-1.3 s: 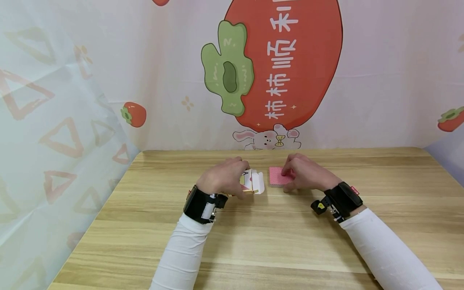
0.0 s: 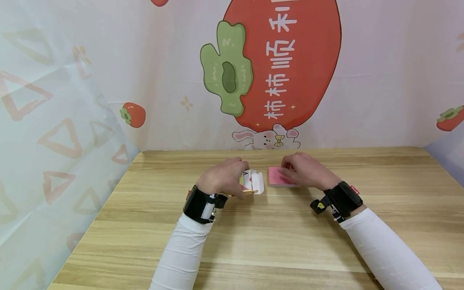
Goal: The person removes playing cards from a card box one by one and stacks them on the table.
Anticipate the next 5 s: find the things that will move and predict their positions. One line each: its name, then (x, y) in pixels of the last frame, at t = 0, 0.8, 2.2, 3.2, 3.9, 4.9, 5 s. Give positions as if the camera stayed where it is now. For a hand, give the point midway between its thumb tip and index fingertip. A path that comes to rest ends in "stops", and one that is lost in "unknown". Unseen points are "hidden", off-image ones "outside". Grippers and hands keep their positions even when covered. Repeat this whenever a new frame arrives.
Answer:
playing card box: (249, 182) (250, 179) (253, 177) (250, 174) (246, 172) stops
left hand: (242, 185) (246, 182) (251, 181) (248, 178) (244, 177) (240, 176) (240, 176)
right hand: (277, 173) (257, 181) (260, 181) (259, 176) (266, 174) (272, 169) (272, 167)

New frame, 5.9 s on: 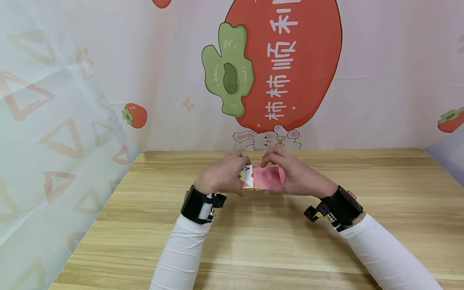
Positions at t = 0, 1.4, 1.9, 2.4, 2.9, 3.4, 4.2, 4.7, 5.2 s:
red-backed playing card: (267, 178) (267, 180) (267, 180) (268, 180) (269, 179) (273, 178) (282, 170) (284, 171) (284, 175)
right hand: (261, 182) (260, 187) (260, 189) (262, 189) (267, 187) (271, 186) (281, 177) stops

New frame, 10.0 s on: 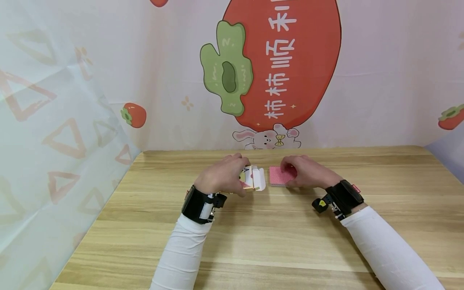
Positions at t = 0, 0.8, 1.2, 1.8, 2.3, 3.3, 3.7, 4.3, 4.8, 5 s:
playing card box: (249, 178) (249, 178) (249, 178) (250, 178) (250, 179) (250, 178) (250, 176) (252, 168) (255, 170) (257, 171)
left hand: (243, 182) (243, 182) (244, 182) (244, 182) (244, 182) (244, 182) (245, 180) (251, 170) (254, 173) (254, 175)
right hand: (281, 180) (281, 182) (280, 182) (280, 180) (281, 182) (278, 183) (269, 167) (261, 171) (262, 174) (264, 176)

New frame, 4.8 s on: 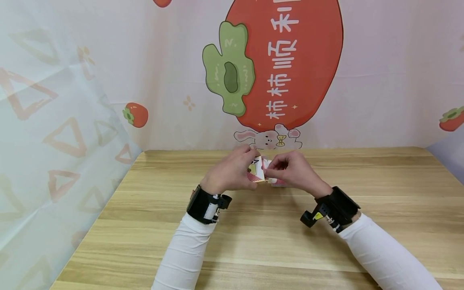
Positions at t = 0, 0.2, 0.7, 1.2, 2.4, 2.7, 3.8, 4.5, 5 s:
playing card box: (257, 170) (258, 171) (257, 171) (253, 170) (246, 166) (246, 167) (250, 173) stops
red-backed playing card: hidden hidden (265, 167) (265, 169) (266, 165) (266, 166) (271, 174) stops
left hand: (255, 173) (256, 175) (255, 175) (252, 174) (246, 169) (245, 172) (249, 177) stops
right hand: (264, 174) (265, 176) (264, 178) (264, 176) (274, 169) (273, 169) (266, 182) stops

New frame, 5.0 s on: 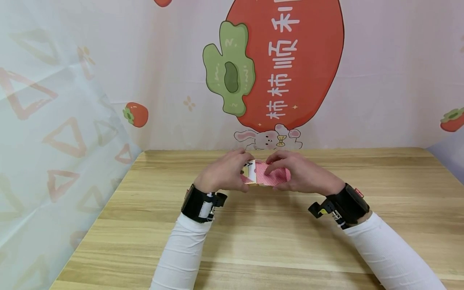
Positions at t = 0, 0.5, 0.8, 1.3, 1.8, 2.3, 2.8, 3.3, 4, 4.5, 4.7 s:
red-backed playing card: (270, 174) (271, 173) (272, 172) (281, 165) (289, 157) (288, 163) (285, 170) (285, 174) stops
right hand: (267, 184) (270, 184) (272, 183) (281, 174) (287, 165) (286, 170) (283, 176) (284, 180) unknown

